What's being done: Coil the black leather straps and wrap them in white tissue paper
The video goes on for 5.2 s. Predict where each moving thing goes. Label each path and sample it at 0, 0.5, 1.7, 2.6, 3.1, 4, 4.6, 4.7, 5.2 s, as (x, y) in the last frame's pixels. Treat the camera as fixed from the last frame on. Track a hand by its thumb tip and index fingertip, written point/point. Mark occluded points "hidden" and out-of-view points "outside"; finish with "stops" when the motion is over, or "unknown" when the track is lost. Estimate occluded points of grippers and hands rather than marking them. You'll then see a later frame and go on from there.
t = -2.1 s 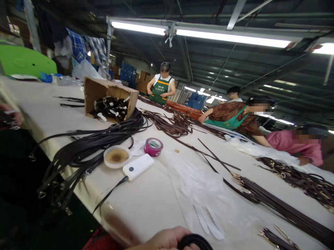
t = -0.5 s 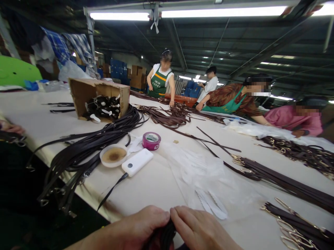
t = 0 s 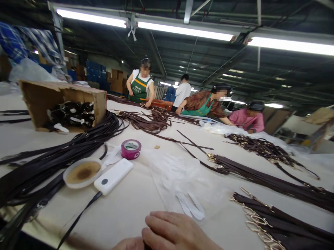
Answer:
black leather strap: (147, 246) (138, 200) (149, 189) (153, 194) (155, 190) (158, 196) (162, 191) (162, 189) (155, 190)
white tissue paper strip: hidden (185, 204) (202, 192) (151, 187) (153, 182) (151, 189) (152, 189) (152, 187) (160, 220)
right hand: (158, 237)/(149, 228) (198, 214)/(193, 208) (204, 189)/(201, 200) (155, 194)/(154, 196) (160, 192)/(156, 189) (160, 197)/(165, 199) (162, 197)/(167, 200) (161, 195)/(166, 198) (161, 215)/(153, 208)

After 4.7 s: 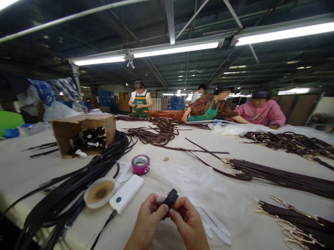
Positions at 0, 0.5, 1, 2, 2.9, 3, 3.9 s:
black leather strap: (170, 202) (165, 204) (170, 209) stops
white tissue paper strip: (161, 201) (172, 236) (177, 206) (176, 232) (175, 225) (174, 225) (172, 224)
left hand: (170, 206)/(164, 208) (165, 211)/(165, 212) (173, 214)/(172, 216) (169, 224)/(171, 218) (167, 227)/(174, 225) (167, 227)/(174, 226) (166, 231)/(174, 222)
right hand: (169, 208)/(176, 211) (173, 230)/(164, 223) (175, 208)/(176, 218) (175, 227)/(178, 240) (173, 219)/(177, 227) (174, 218)/(177, 227) (171, 215)/(174, 224)

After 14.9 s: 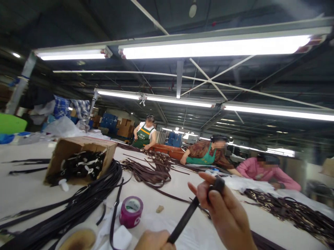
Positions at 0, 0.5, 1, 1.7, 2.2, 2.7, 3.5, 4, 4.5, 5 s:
black leather strap: (211, 192) (184, 219) (216, 201) (204, 169) (181, 199) (211, 218) (190, 177) (178, 234) (189, 224) (180, 205)
right hand: (213, 191)/(203, 177) (185, 241)/(185, 237) (227, 184)/(212, 192) (201, 168)/(193, 158) (174, 220)/(178, 217) unknown

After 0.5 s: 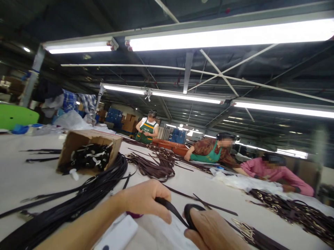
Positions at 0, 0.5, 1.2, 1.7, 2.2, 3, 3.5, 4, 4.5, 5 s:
black leather strap: (192, 215) (228, 200) (215, 166) (189, 195) (222, 216) (200, 174) (185, 228) (199, 221) (188, 201) (176, 238)
left hand: (170, 222)/(162, 216) (198, 204)/(201, 199) (191, 204)/(188, 219) (173, 215)/(167, 211) (183, 201)/(187, 212) (184, 199)/(183, 215) (166, 249)/(169, 238) (173, 197)/(179, 209) (180, 218)/(182, 237) (164, 247)/(171, 241)
right hand: (192, 236)/(192, 232) (242, 183)/(225, 190) (214, 165)/(205, 155) (182, 215)/(185, 212) unknown

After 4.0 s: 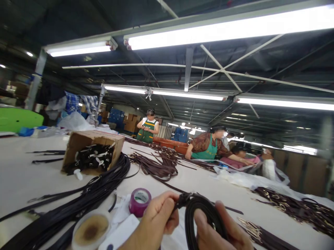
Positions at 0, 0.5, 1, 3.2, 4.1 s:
black leather strap: (204, 221) (192, 200) (180, 238) outside outside
left hand: (176, 196)/(183, 209) (184, 218)/(186, 237) (168, 247)/(175, 241) outside/(147, 241) outside
right hand: (211, 200)/(192, 220) (197, 204)/(174, 194) outside outside outside

